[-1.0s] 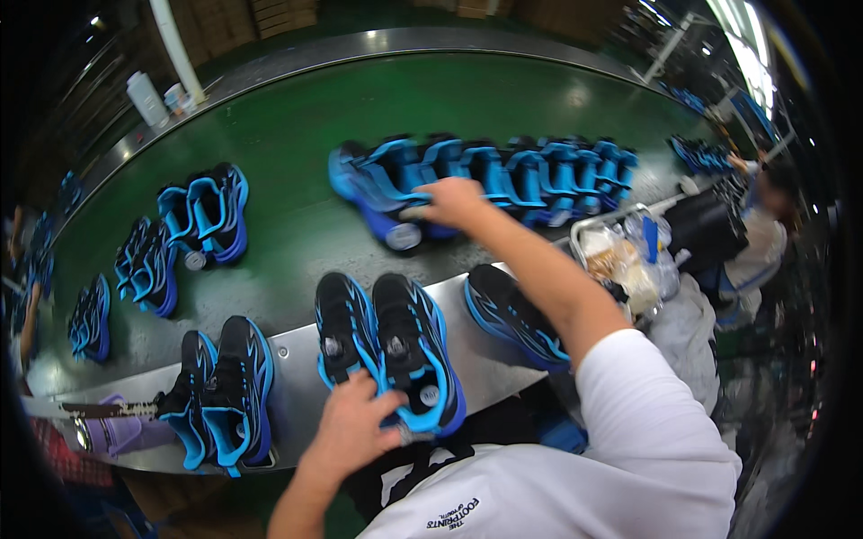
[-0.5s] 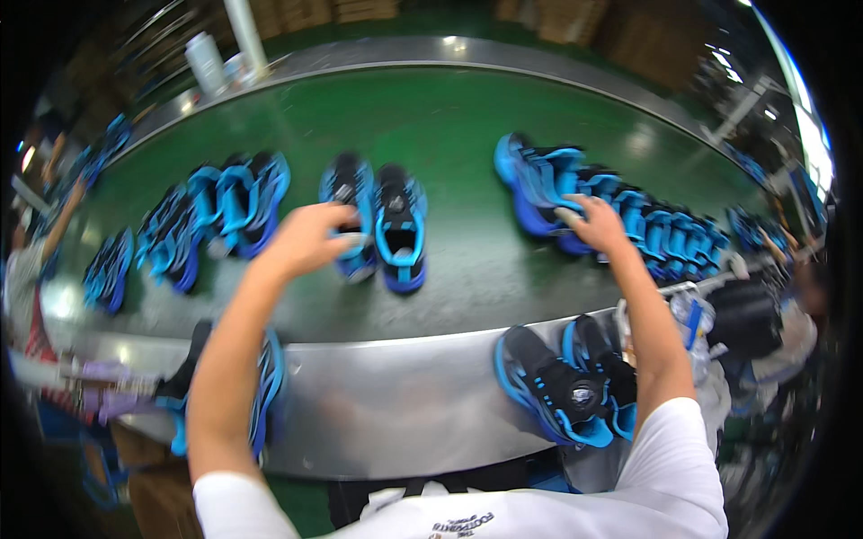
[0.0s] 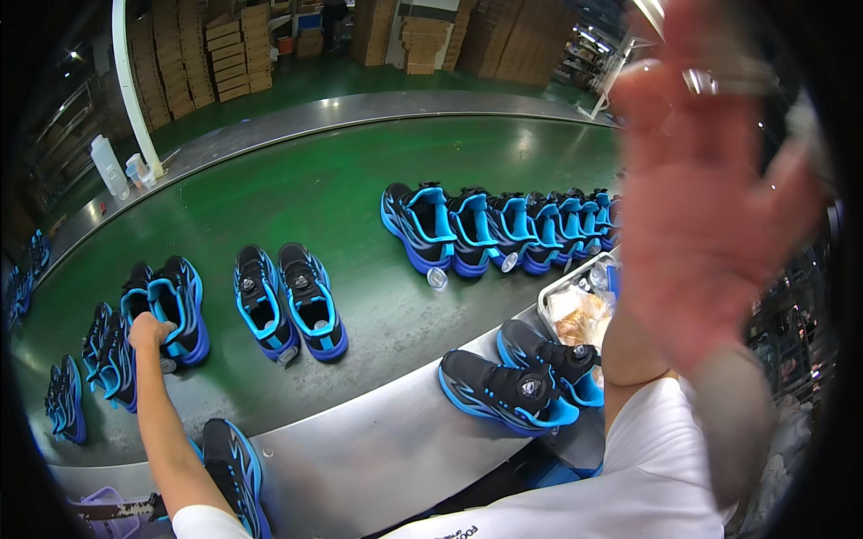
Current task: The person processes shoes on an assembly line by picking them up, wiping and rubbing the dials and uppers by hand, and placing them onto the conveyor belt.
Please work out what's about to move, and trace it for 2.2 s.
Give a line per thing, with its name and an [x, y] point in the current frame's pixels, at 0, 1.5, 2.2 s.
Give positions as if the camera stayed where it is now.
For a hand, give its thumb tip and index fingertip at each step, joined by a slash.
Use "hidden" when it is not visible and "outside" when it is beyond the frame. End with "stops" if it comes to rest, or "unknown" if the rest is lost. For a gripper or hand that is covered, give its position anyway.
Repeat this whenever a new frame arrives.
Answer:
pair of black and blue sneakers: [166, 310] [402, 488] [406, 467]
left hand: [168, 329]/[154, 327] [365, 488]/[366, 455] [376, 490]/[383, 483]
right hand: [634, 296]/[590, 60] [422, 474]/[405, 454] [422, 491]/[415, 487]

